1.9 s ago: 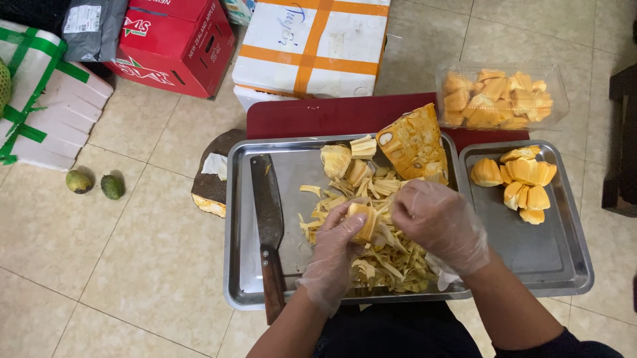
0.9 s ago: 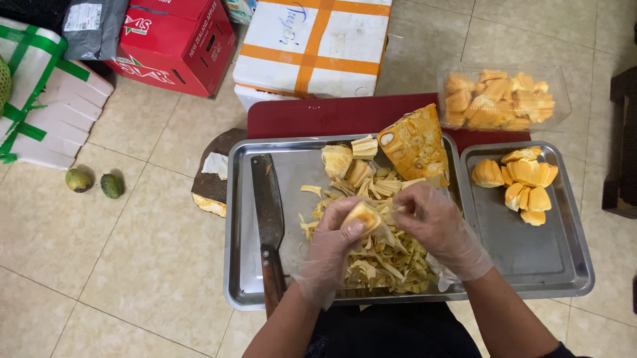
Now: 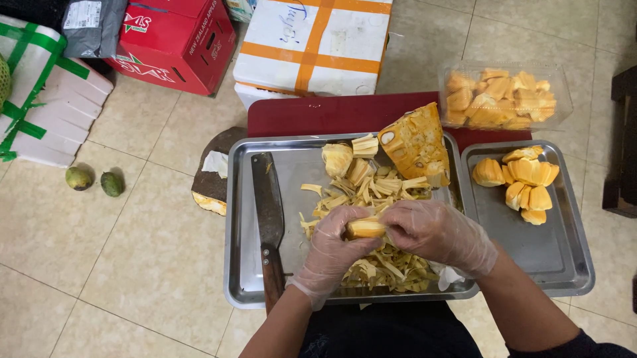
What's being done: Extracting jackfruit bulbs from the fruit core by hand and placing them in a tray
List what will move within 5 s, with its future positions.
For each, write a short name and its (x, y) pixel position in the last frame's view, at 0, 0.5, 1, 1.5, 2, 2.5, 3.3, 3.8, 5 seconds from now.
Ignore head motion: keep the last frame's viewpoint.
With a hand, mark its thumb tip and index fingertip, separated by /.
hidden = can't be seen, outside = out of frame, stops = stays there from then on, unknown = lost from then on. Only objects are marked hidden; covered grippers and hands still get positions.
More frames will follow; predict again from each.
yellow jackfruit bulb: (366, 229) (372, 236) (370, 236) (370, 238) (370, 234) (369, 233) (371, 234) (369, 231) (366, 211)
left hand: (382, 239)/(365, 215) (391, 247)/(379, 224) (387, 250)/(376, 224) (382, 251)/(378, 227) (387, 245)/(377, 222) (385, 249)/(372, 223) (388, 250)/(375, 221) (390, 242)/(374, 214) (378, 229)/(353, 178)
right hand: (386, 225)/(383, 227) (385, 224)/(387, 228) (386, 233)/(386, 237) (387, 236)/(392, 241) (390, 229)/(389, 231) (389, 236)/(382, 231) (389, 230)/(387, 234) (383, 221)/(388, 228) (398, 207)/(399, 204)

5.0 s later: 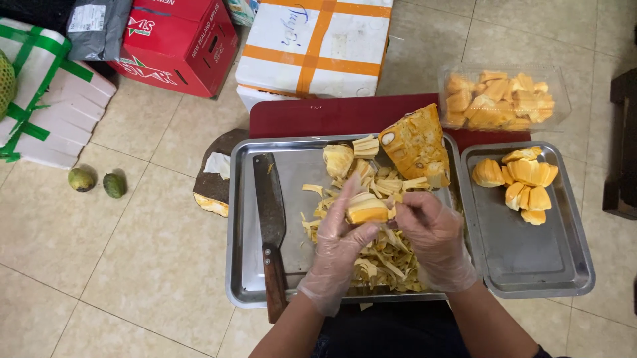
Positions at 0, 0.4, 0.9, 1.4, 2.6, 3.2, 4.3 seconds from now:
yellow jackfruit bulb: (366, 210) (359, 208) (363, 217) (367, 214) (377, 222) (380, 226) (381, 231)
left hand: (378, 227)/(353, 177) (373, 224)/(347, 184) (360, 231)/(361, 193) (371, 225)/(361, 196) (387, 236)/(379, 204) (387, 242)/(389, 204) (388, 245)/(388, 213)
right hand: (397, 206)/(398, 203) (383, 213)/(381, 198) (391, 233)/(382, 218) (385, 223)/(382, 210) (406, 225)/(401, 211) (395, 223)/(397, 223) (402, 229)/(400, 230)

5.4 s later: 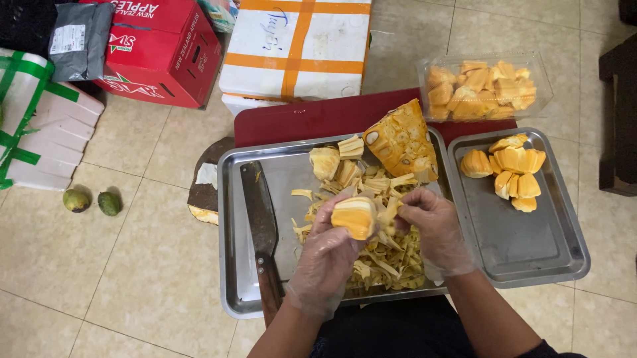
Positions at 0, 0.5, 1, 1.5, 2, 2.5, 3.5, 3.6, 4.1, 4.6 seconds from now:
yellow jackfruit bulb: (354, 217) (359, 225) (356, 226) (349, 231) (354, 236) (364, 241) stops
left hand: (350, 232)/(349, 198) (360, 245)/(353, 210) (356, 235)/(356, 201) (340, 237)/(356, 204) (358, 250)/(368, 214) (358, 265)/(378, 220) (365, 260)/(375, 219) (363, 260)/(375, 219) stops
right hand: (401, 207)/(399, 211) (385, 214)/(388, 208) (390, 213)/(393, 215) (383, 224)/(385, 222) (373, 235)/(373, 234) (379, 245)/(381, 242) (390, 233)/(384, 236) (391, 233)/(384, 238) (386, 236)/(381, 237) (382, 232)/(379, 234)

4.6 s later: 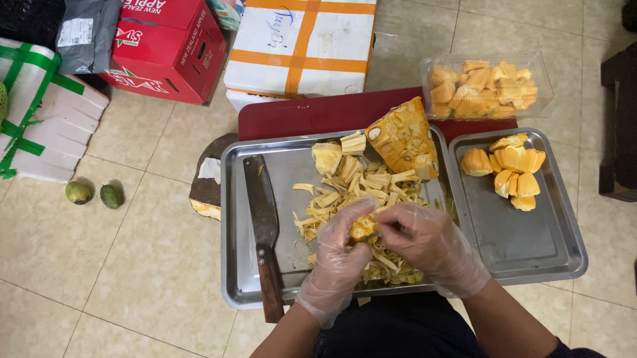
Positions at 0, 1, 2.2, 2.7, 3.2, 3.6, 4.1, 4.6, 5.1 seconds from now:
yellow jackfruit bulb: (363, 228) (348, 219) (355, 208) (355, 210) (357, 210) (360, 217) (357, 216) (364, 232) (351, 215)
left hand: (359, 248)/(373, 206) (346, 234)/(349, 189) (352, 219)/(349, 188) (357, 225)/(345, 193) (364, 231)/(346, 198) (366, 227)/(356, 199) (361, 224)/(352, 201) (361, 247)/(351, 186) (357, 244)/(331, 175)
right hand: (382, 222)/(379, 224) (385, 212)/(393, 217) (376, 224)/(383, 228) (376, 223)/(378, 221) (379, 223)/(381, 227) (382, 216)/(388, 224) (377, 218)/(378, 216) (394, 190)/(393, 202) (380, 214)/(385, 204)

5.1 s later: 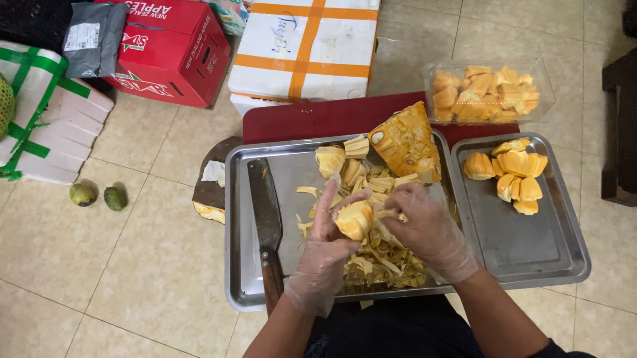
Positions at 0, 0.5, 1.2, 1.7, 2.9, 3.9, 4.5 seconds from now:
yellow jackfruit bulb: (355, 220) (359, 224) (349, 213) (349, 212) (399, 221) (490, 188) (490, 188)
left hand: (361, 248)/(335, 179) (371, 239)/(332, 179) (327, 207)/(360, 203) (328, 204)/(353, 205) (382, 217)/(405, 211) (308, 229)/(319, 222) (286, 243)/(292, 232)
right hand: (383, 218)/(389, 209) (372, 223)/(374, 223) (383, 221)/(391, 217) (382, 221)/(401, 232) (384, 235)/(392, 199) (409, 155)/(411, 149) (340, 183)/(344, 161)

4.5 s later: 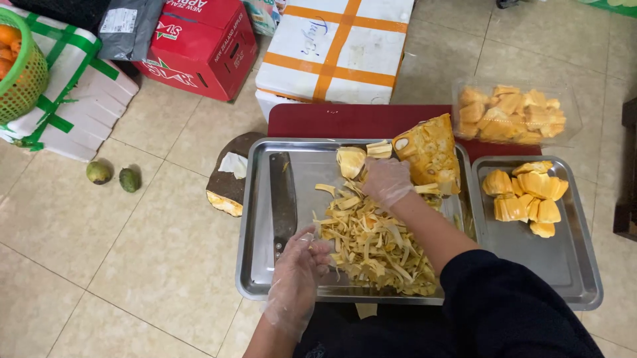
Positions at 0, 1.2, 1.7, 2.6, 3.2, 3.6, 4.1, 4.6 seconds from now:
jackfruit bulb with pale fibers: (366, 177) (375, 196) (395, 204) (398, 212) (400, 217) (393, 208) (381, 203) (382, 193)
left hand: (308, 238)/(313, 228) (365, 183)/(360, 176) (399, 220)/(390, 200) (405, 219)/(397, 199) (406, 226)/(401, 210) (403, 218)/(393, 200) (390, 207)/(373, 190) (389, 205)/(370, 174)
right hand: (363, 186)/(367, 166) (400, 206)/(405, 157) (408, 197)/(399, 189) (408, 207)/(410, 203) (419, 211)/(416, 208) (400, 200)/(406, 203) (408, 182)/(410, 185) (405, 197)/(402, 175)

